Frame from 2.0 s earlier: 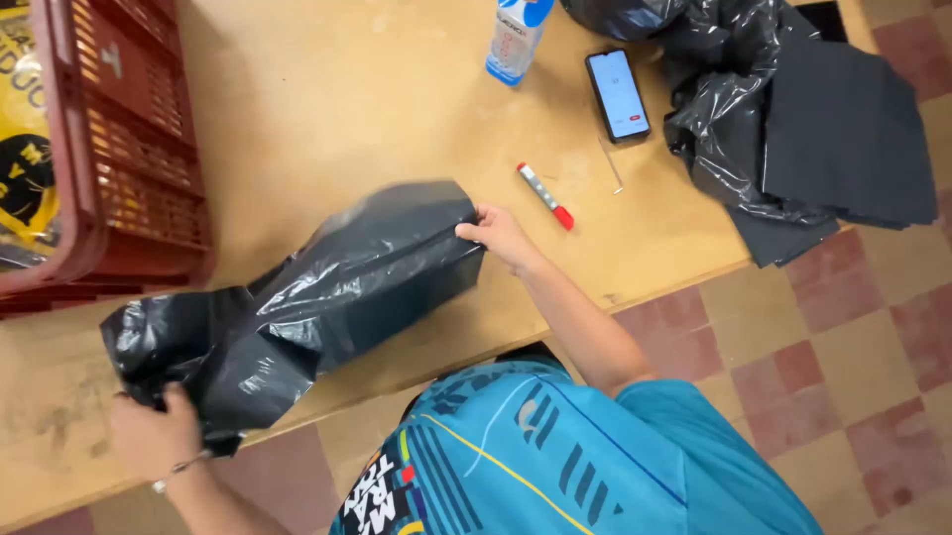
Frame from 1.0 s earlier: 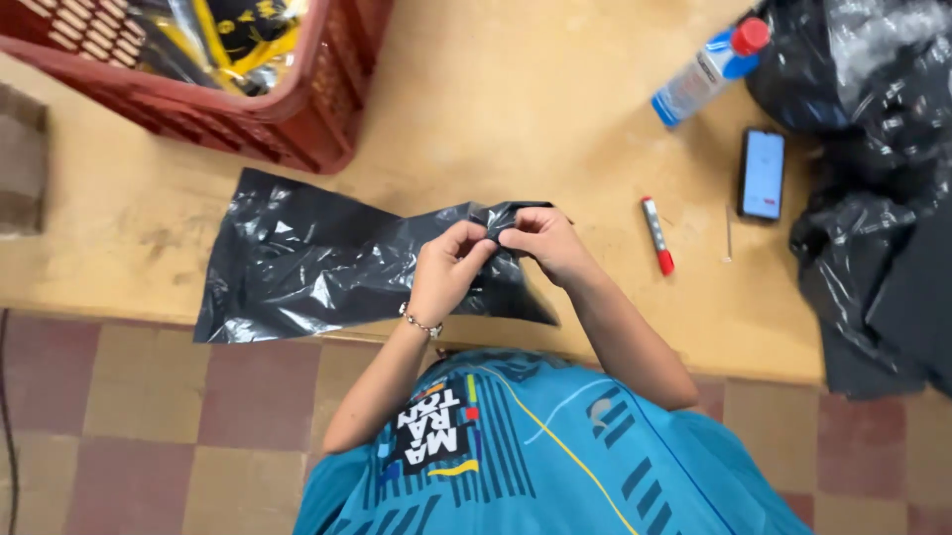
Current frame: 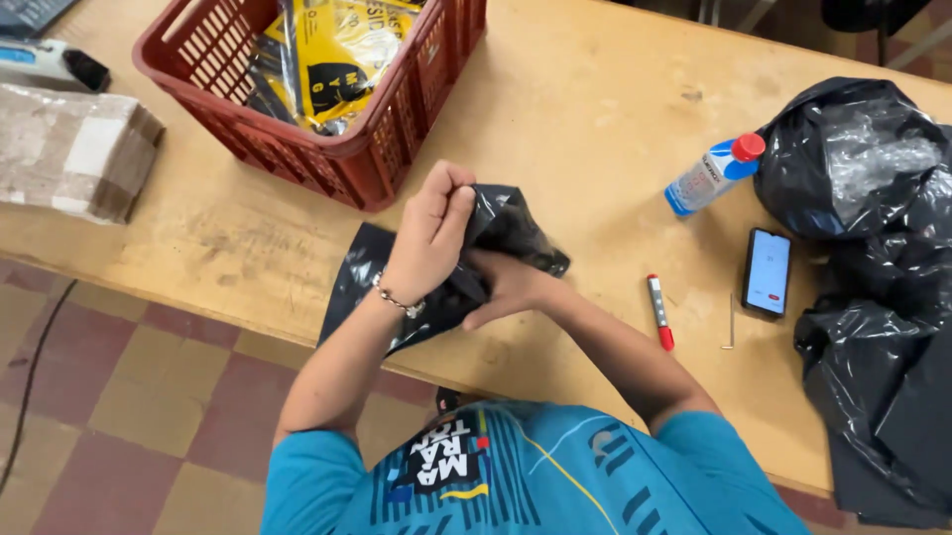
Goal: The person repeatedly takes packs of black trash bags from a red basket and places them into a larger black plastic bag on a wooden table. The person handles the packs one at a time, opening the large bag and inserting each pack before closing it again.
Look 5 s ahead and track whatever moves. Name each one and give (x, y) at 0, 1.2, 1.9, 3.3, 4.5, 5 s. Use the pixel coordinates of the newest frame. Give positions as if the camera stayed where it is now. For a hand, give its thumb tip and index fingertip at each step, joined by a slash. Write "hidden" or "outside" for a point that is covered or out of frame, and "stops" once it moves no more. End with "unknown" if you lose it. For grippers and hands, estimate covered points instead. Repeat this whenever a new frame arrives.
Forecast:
large black plastic bag: (458, 267) (502, 302) (495, 293) (521, 240) (561, 214) (561, 214)
yellow trash bag packs: hidden hidden hidden hidden (302, 30) (329, 38)
left hand: (465, 189)/(476, 190) (403, 203)/(412, 195) (388, 209)/(395, 200) (468, 256)/(466, 229) (266, 88)/(269, 81) (299, 49)/(287, 42)
right hand: (462, 330)/(441, 263) (658, 309)/(638, 280) (628, 335)/(620, 320) (555, 292)/(570, 245) (299, 107)/(308, 73) (359, 102)/(367, 38)

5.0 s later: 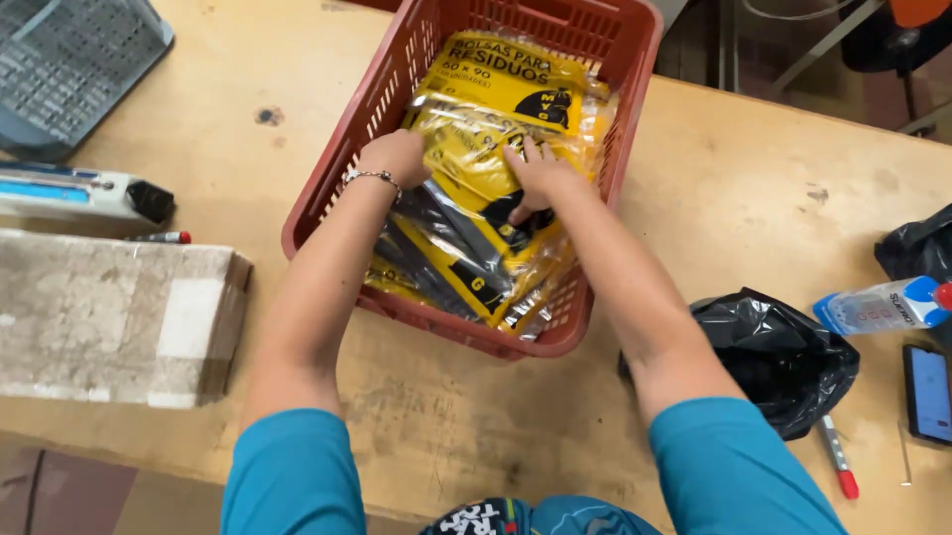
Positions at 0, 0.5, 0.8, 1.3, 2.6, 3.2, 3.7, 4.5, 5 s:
yellow trash bag packs: (476, 160) (487, 150) (484, 145) (493, 144) (623, 456) (615, 452) (668, 505) (622, 456) (606, 459)
left hand: (438, 174)/(417, 160) (470, 134)/(418, 137) (468, 126)/(437, 127) (456, 140)/(443, 126) (561, 440)/(536, 432) (571, 436)/(548, 422) (594, 475)/(579, 461) (552, 427)/(524, 413) (546, 437)/(524, 406)
right hand: (508, 229)/(507, 151) (521, 159)/(501, 140) (518, 164)/(487, 139) (514, 154)/(513, 130) (670, 504)/(696, 486) (668, 502)/(688, 490) (765, 534)/outside (669, 485)/(684, 475) (660, 484)/(678, 479)

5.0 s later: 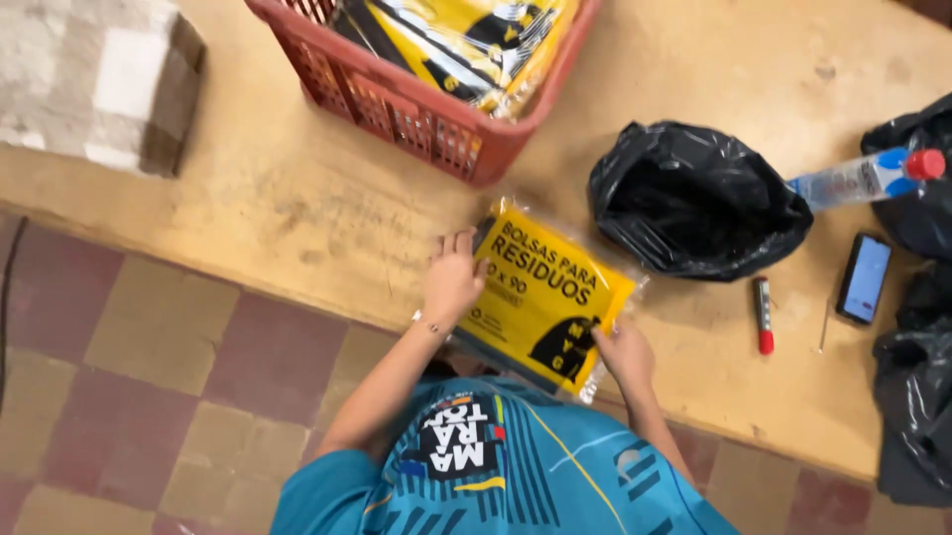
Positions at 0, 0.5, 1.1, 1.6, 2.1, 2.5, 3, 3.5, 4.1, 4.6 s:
yellow trash bag packs: hidden outside outside outside outside (730, 213) (600, 303) (560, 288) (536, 231) (536, 231)
left hand: (489, 263)/(472, 233) outside outside outside outside (586, 219)/(577, 165) (523, 270)/(495, 252) (505, 264)/(479, 248) outside (510, 45)/(496, 48)
right hand: (591, 330)/(609, 329) (446, 54)/(452, 20) (483, 69)/(485, 33) (433, 79)/(429, 20) outside (862, 225)/(846, 256) (686, 318)/(672, 339) (619, 322)/(616, 325) (593, 215)/(605, 210) (494, 125)/(503, 111)

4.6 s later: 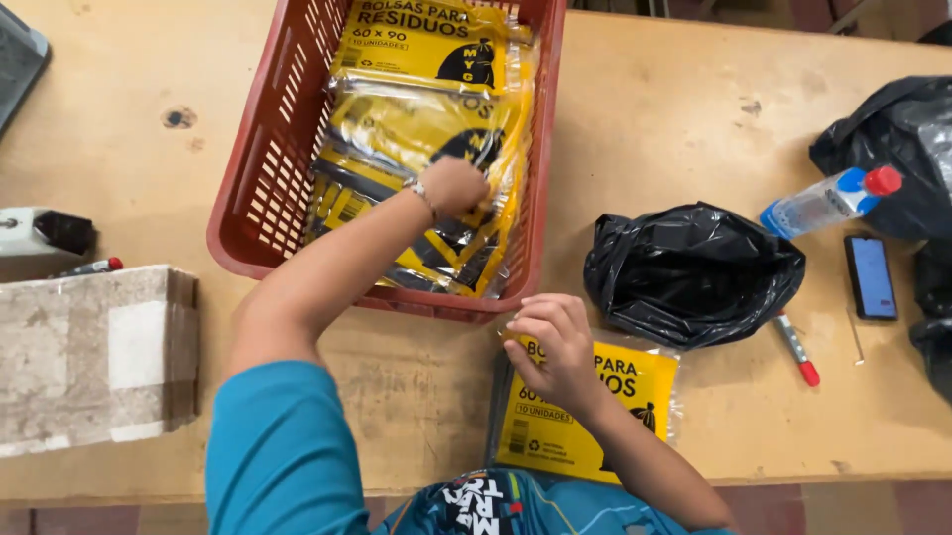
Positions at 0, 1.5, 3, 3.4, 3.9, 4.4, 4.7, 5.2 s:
yellow trash bag packs: (424, 141) (776, 419) (585, 404) (585, 404) (585, 404) (585, 404) (585, 404) hidden
yellow trash bag packs: (424, 42) hidden (427, 49) (439, 94) (441, 128) (443, 144) (581, 227) (683, 470)
left hand: (474, 196)/(462, 201) (603, 433)/(607, 371) (460, 88)/(458, 78) (459, 181)/(459, 179) (381, 123)/(383, 103) (403, 131)/(398, 108) (462, 220)/(490, 205) (553, 406)/(543, 384)
right hand: (505, 342)/(508, 324) (870, 460)/(878, 441) (457, 213)/(474, 205) (473, 204)/(480, 169) (469, 207)/(479, 188) (459, 204)/(474, 188) (568, 182)/(606, 132) (756, 388)/(751, 369)

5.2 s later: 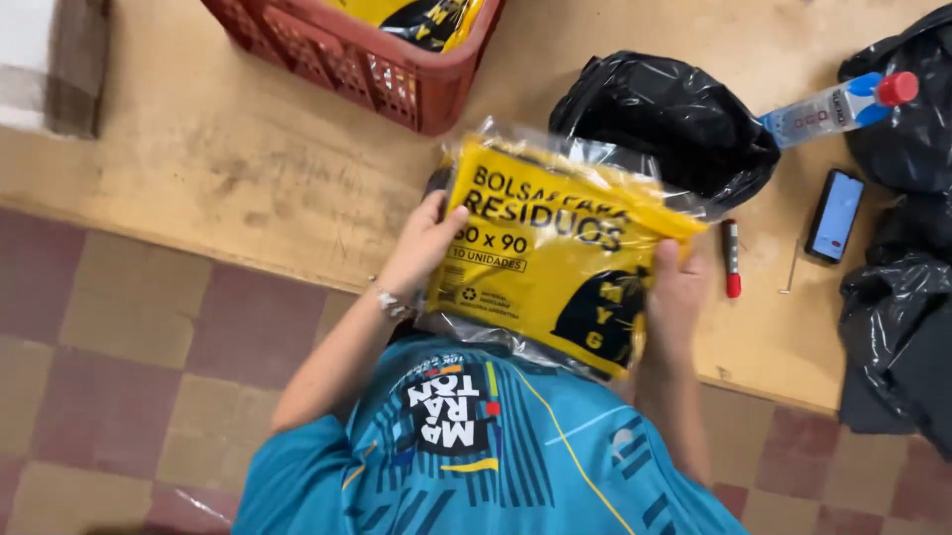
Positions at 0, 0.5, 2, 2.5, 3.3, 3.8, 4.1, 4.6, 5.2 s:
yellow trash bag packs: (553, 253) (519, 230) (579, 242) (579, 242) hidden hidden hidden hidden hidden
yellow trash bag packs: hidden hidden hidden (602, 307) (533, 228) (532, 225) (505, 232) (503, 238) (508, 242)
left hand: (465, 209)/(464, 191) (462, 207)/(444, 180) unknown
right hand: (665, 234)/(669, 219) (598, 234)/(601, 244) (578, 244)/(590, 229) (686, 313)/(671, 304) (588, 245)/(614, 247) (586, 275)/(612, 264) (582, 243)/(616, 216) (506, 187)/(531, 150) (533, 238)/(554, 257)

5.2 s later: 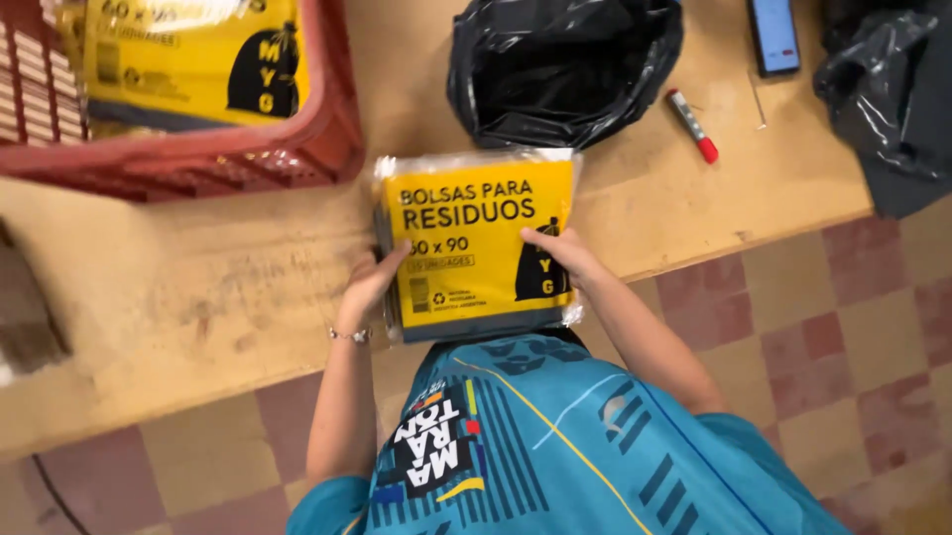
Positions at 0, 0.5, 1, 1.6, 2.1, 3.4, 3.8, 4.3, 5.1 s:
large black plastic bag: (562, 62) (562, 62) (562, 62) (562, 62) (544, 192) (547, 130) (542, 161) (534, 178) (474, 196)
yellow trash bag packs: (479, 245) (452, 267) (563, 126) (554, 43) (548, 81) (625, 156) (644, 115) (635, 120) (545, 190)
left hand: (440, 228)/(395, 253) (418, 287)/(381, 289) (517, 156)/(474, 153) (547, 71)/(493, 98) (536, 231)/(526, 232) (631, 153)/(591, 126) (576, 249)/(570, 264) (563, 265)/(566, 273) (565, 308)/(558, 291)
right hand: (500, 229)/(532, 230) (487, 268)/(497, 258) (606, 125)/(601, 77) (574, 33)/(576, 28) (580, 65)/(581, 53) (613, 146)/(611, 147) (593, 161)/(598, 159) (570, 174)/(569, 176) (535, 212)/(524, 203)

